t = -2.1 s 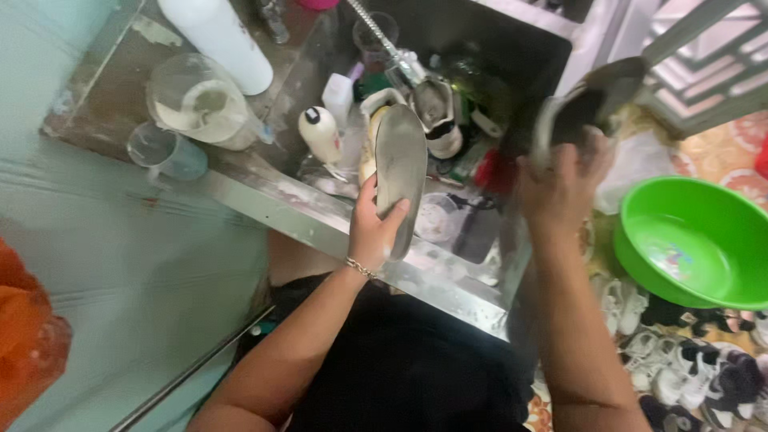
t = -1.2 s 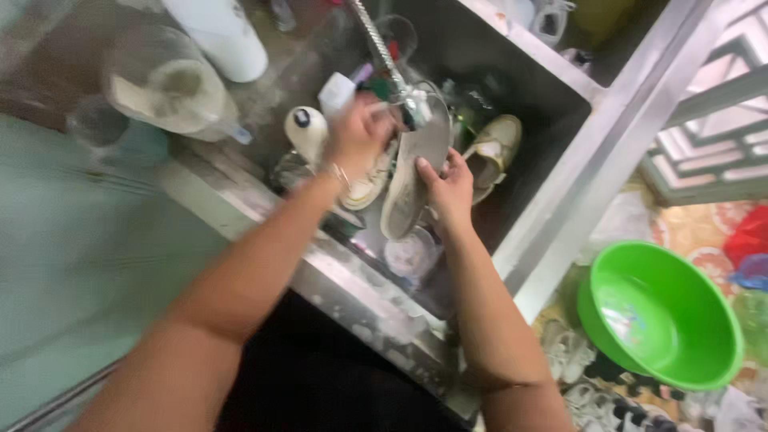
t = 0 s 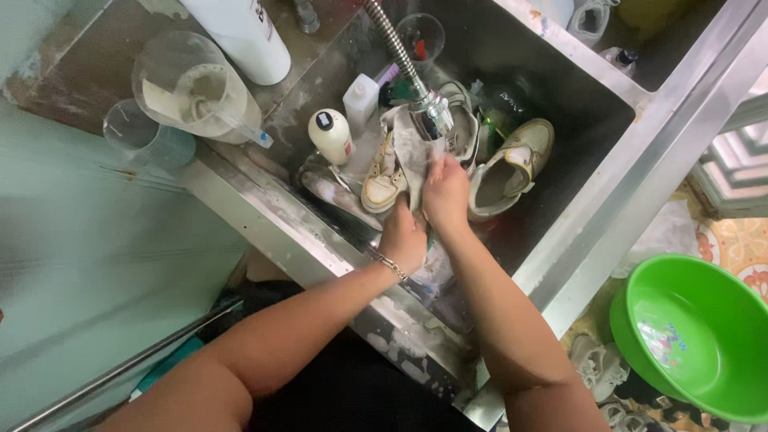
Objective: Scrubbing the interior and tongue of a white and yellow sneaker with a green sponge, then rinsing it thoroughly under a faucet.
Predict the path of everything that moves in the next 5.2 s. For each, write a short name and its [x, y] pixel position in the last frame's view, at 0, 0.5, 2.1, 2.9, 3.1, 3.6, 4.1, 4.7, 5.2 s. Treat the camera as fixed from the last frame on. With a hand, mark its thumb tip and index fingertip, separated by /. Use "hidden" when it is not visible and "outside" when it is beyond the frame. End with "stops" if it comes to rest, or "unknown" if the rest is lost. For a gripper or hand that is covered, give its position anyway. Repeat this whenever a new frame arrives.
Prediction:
white sneaker with yellow trim: [384, 168] [384, 168] [384, 168] [399, 158] [403, 155] [372, 148] stops
grey insole with dark underside: [414, 162] [440, 158] [477, 143] [532, 121] [519, 126] [394, 201] [320, 206] [311, 200] [307, 198]
left hand: [417, 214]/[410, 196] [429, 201]/[423, 206] unknown
right hand: [442, 158]/[433, 171] [466, 134]/[463, 124] [486, 147]/[504, 132] [529, 131]/[552, 116] [518, 126]/[539, 111] [407, 197]/[401, 176] [347, 200]/[353, 194] [341, 199]/[342, 194] [344, 201]/[351, 198]

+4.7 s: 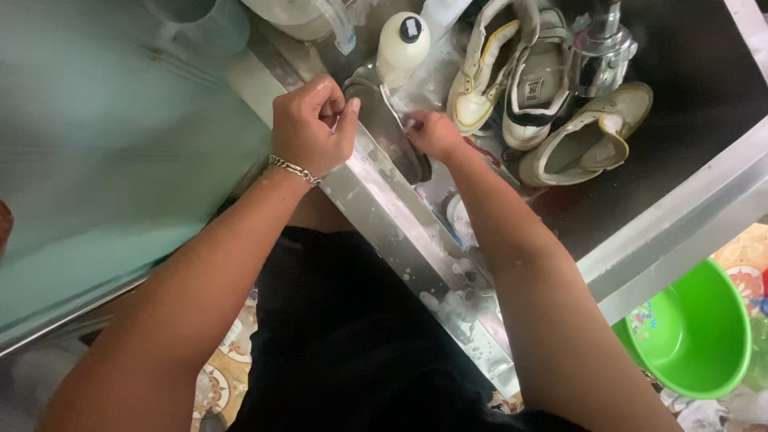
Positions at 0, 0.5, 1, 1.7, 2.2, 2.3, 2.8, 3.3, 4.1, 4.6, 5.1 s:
grey insole with dark underside: [386, 130] [387, 128] [387, 128] [387, 128] [387, 128] [387, 128] [379, 108] [376, 109] [362, 102] [345, 92] [345, 92]
large clear plastic pitcher: [300, 14] [300, 14] hidden hidden hidden hidden hidden hidden [297, 24] [461, 87] [409, 106]
white toothbrush: [394, 108] [394, 105] [423, 100] [420, 101] hidden hidden hidden hidden hidden hidden hidden
left hand: [357, 102]/[335, 122] [356, 98]/[335, 117] [359, 95]/[338, 114] [360, 96]/[340, 112] [359, 92]/[337, 110] [358, 94]/[337, 109] [355, 93]/[334, 109] [352, 94]/[330, 109] [329, 97]/[316, 110] [318, 88]/[300, 107] [323, 94]/[305, 108]
right hand: [400, 129]/[401, 122] [405, 133]/[413, 130] [418, 128]/[432, 127] [378, 136]/[391, 124] [396, 115]/[393, 117] [389, 107]/[389, 112] [383, 92]/[387, 90] [374, 99]/[379, 90] outside/[353, 36] [515, 103]/[523, 143] [439, 108]/[459, 142]

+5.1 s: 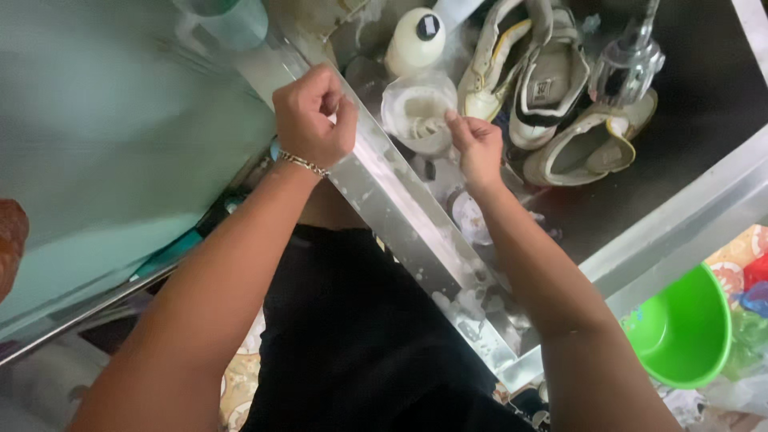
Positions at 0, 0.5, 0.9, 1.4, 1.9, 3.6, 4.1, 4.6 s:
large clear plastic pitcher: [420, 112] [390, 96] [387, 95] [431, 128] [452, 152] outside stops
right hand: [450, 115]/[469, 149] [412, 94]/[433, 127] [412, 94]/[433, 126] [455, 129]/[487, 160] [477, 156]/[501, 186] unknown

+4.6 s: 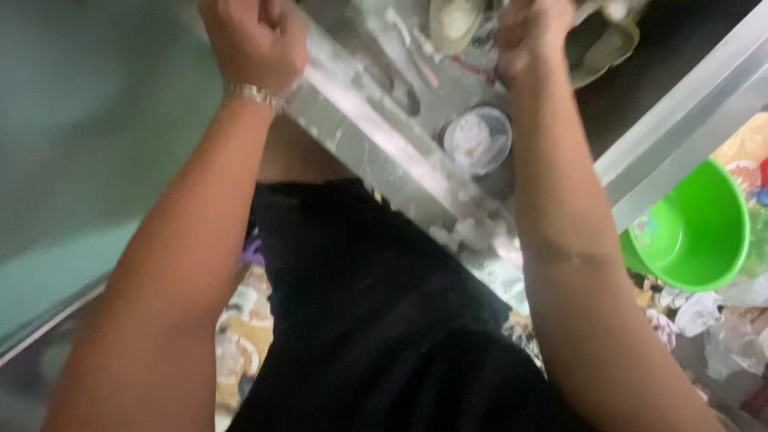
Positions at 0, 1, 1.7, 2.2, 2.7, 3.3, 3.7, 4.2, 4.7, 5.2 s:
white sneaker with yellow trim and sole: [604, 38] [604, 38] [604, 38] [604, 38] [618, 30] [509, 97] [455, 58] outside outside [486, 25]
red scrub brush: hidden hidden hidden hidden hidden [611, 139] [583, 94] [563, 64] [629, 65] [646, 126]
right hand: outside/[546, 3] outside outside outside [580, 60]/[588, 55] [488, 188]/[507, 151] [548, 84]/[552, 91] [521, 75]/[590, 79] [613, 83]/[645, 68] [461, 137]/[468, 137]

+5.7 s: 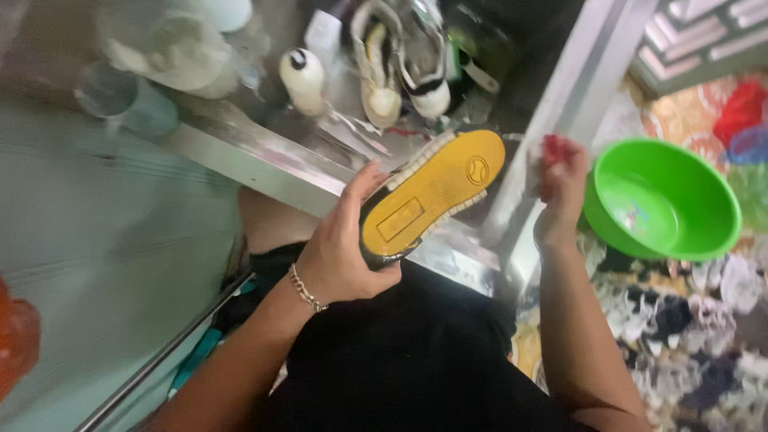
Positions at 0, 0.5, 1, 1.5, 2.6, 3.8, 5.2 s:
white sneaker with yellow trim and sole: [432, 196] [484, 216] [471, 226] [472, 218] [487, 219] [469, 238] [493, 227]
red scrub brush: [551, 162] [449, 224] [485, 185] [472, 222] [443, 279] [467, 218] [499, 232]
left hand: [395, 264]/[381, 164] [448, 279]/[436, 209] [442, 274]/[431, 218] [448, 272]/[438, 206] [445, 274]/[445, 203] [440, 289]/[445, 214] [449, 282]/[450, 209]
right hand: [553, 160]/[546, 147] [446, 200]/[462, 207] [497, 157]/[504, 181] [484, 200]/[490, 227] [475, 229]/[482, 258] [462, 200]/[471, 231] [523, 215]/[522, 236]

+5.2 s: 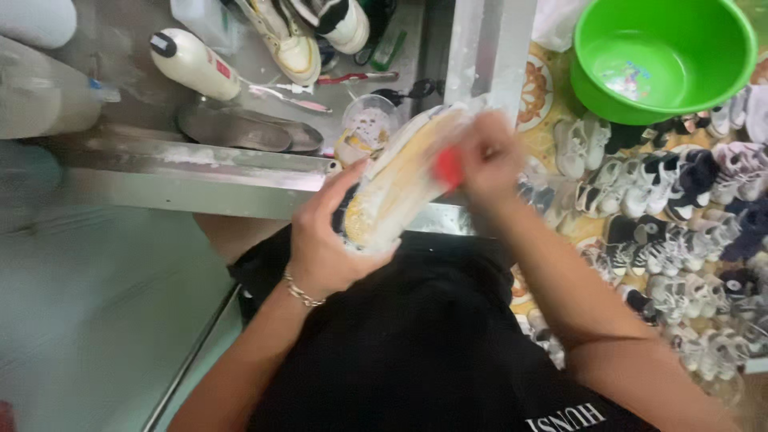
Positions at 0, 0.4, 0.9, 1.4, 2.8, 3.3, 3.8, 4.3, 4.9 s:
white sneaker with yellow trim and sole: [412, 174] [418, 173] [415, 168] [279, 141] [337, 151] [335, 145] [338, 150] [336, 150] [326, 150]
red scrub brush: [448, 167] [488, 125] [383, 251] [400, 70] [405, 151] [407, 147] [406, 149] [407, 150] [395, 195]
left hand: [401, 243]/[374, 164] [401, 242]/[370, 162] [397, 245]/[370, 161] [362, 231]/[324, 173] [393, 212]/[357, 210] [395, 208]/[363, 204] [393, 211]/[362, 206] [387, 208]/[364, 205] [376, 213]/[366, 222]
right hand: [470, 138]/[478, 161] [491, 115]/[489, 138] [410, 192]/[425, 211] [396, 83]/[398, 73] [401, 130]/[417, 146] [399, 128]/[418, 143] [403, 130]/[417, 145] [400, 130]/[421, 146] [386, 166]/[405, 181]

